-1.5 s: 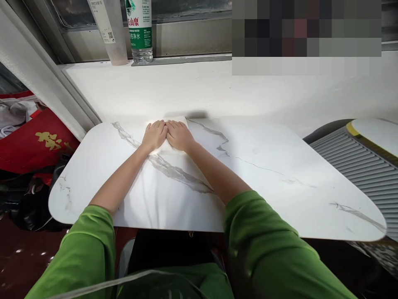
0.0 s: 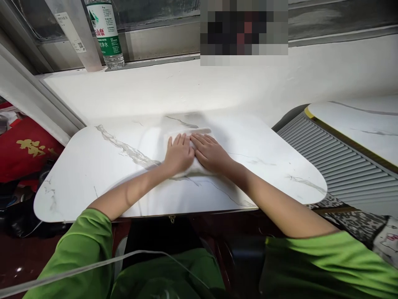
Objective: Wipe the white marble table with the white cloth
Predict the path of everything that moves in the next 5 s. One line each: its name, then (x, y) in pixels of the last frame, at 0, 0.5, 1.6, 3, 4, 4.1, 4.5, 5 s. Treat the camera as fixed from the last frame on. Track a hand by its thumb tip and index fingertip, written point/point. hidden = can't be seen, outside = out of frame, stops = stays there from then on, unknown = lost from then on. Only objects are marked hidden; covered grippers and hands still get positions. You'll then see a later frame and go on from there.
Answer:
white folded cloth: (190, 154) (238, 162) (194, 176) (169, 173) (152, 137) (148, 148) (127, 191) (124, 141)
left hand: (190, 147)/(190, 137) (243, 156)/(238, 143) (194, 170)/(196, 157) (166, 166)/(172, 155) (148, 133)/(150, 126) (145, 141)/(149, 133) (121, 185)/(127, 169) (119, 137)/(124, 130)
right hand: (195, 149)/(188, 139) (248, 155)/(235, 145) (198, 172)/(195, 156) (168, 168)/(169, 154) (151, 135)/(151, 127) (148, 144)/(149, 134) (124, 192)/(124, 171) (123, 139)/(122, 134)

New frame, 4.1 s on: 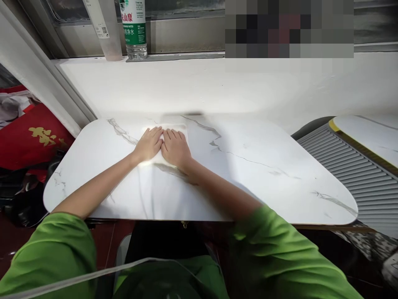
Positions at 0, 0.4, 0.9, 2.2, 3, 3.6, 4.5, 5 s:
white folded cloth: (162, 146) (140, 190) (136, 136) (105, 139) (137, 182) (161, 131) (195, 178) (194, 129)
left hand: (160, 138)/(163, 130) (135, 183)/(140, 166) (132, 132)/(137, 124) (102, 136)/(107, 127) (133, 174)/(135, 159) (157, 127)/(161, 121) (195, 174)/(200, 159) (190, 124)/(193, 118)
right hand: (164, 142)/(164, 131) (137, 190)/(138, 169) (136, 134)/(134, 128) (103, 137)/(104, 131) (134, 179)/(133, 161) (162, 129)/(159, 123) (198, 179)/(193, 160) (195, 126)/(190, 119)

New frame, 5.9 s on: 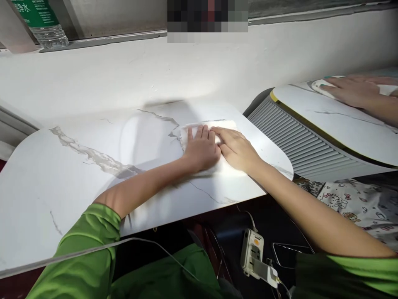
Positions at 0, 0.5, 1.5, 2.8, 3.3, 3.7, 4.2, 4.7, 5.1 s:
white folded cloth: (213, 149) (195, 116) (160, 137) (131, 152) (125, 137) (111, 200) (99, 148) (98, 141) (74, 198)
left hand: (214, 144)/(211, 131) (196, 111)/(196, 103) (159, 133)/(160, 123) (126, 149)/(129, 137) (122, 135)/(125, 125) (107, 196)/(110, 176) (93, 148)/(98, 136) (92, 140)/(97, 131) (69, 198)/(76, 179)
right hand: (219, 143)/(208, 131) (200, 111)/(192, 104) (163, 132)/(156, 124) (132, 148)/(126, 139) (126, 135)/(121, 127) (111, 197)/(105, 177) (98, 146)/(92, 139) (98, 139)/(94, 132) (69, 200)/(69, 180)

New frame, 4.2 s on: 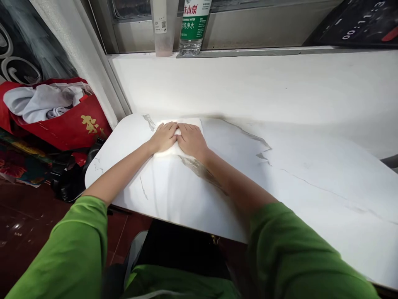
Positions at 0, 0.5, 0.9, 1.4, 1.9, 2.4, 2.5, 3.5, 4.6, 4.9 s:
white folded cloth: (178, 138) (178, 131) (155, 171) (144, 147) (149, 128) (116, 175) (115, 175) (145, 140) (178, 128) (187, 145)
left hand: (175, 136)/(180, 127) (175, 129)/(179, 123) (154, 170)/(159, 157) (141, 145)/(146, 136) (145, 126)/(150, 120) (113, 171)/(117, 157) (112, 174)/(117, 160) (143, 139)/(146, 130) (177, 125)/(180, 119) (185, 143)/(187, 134)
right hand: (180, 136)/(175, 128) (180, 130)/(176, 123) (155, 171)/(156, 155) (145, 145)/(143, 135) (150, 125)/(146, 119) (115, 172)/(113, 155) (113, 175)/(112, 157) (145, 138)/(144, 128) (182, 126)/(178, 117) (188, 143)/(185, 132)

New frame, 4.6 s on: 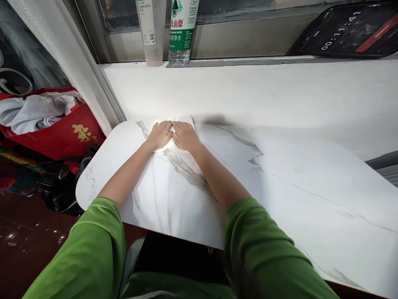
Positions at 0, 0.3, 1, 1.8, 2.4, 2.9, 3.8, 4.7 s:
white folded cloth: (172, 134) (180, 151) (204, 167) (219, 171) (234, 166) (235, 135) (281, 185) (305, 195)
left hand: (170, 132)/(174, 125) (178, 150)/(181, 140) (204, 164)/(205, 152) (220, 168)/(221, 155) (237, 164)/(239, 152) (236, 132)/(237, 125) (290, 184)/(284, 168) (324, 199)/(308, 175)
right hand: (175, 132)/(171, 123) (181, 150)/(178, 138) (208, 165)/(203, 149) (224, 171)/(217, 154) (241, 165)/(233, 149) (238, 133)/(232, 123) (294, 187)/(280, 162) (324, 198)/(308, 169)

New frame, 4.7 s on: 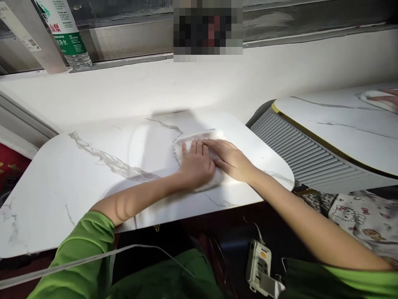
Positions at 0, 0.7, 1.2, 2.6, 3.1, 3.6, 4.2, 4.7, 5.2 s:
white folded cloth: (205, 159) (232, 141) (209, 119) (173, 126) (163, 173) (147, 165) (142, 131) (128, 192) (116, 166)
left hand: (212, 158)/(205, 144) (235, 140)/(231, 130) (210, 116)/(210, 110) (172, 125)/(173, 117) (164, 174)/(165, 158) (144, 165)/(148, 150) (139, 131)/(142, 122) (125, 192)/(131, 172) (111, 163)/(117, 152)
right hand: (212, 158)/(200, 141) (236, 138)/(225, 126) (213, 116)/(204, 108) (174, 123)/(169, 115) (166, 173)/(162, 156) (148, 163)/(144, 148) (142, 129)/(140, 121) (126, 193)/(125, 170) (115, 163)/(112, 151)

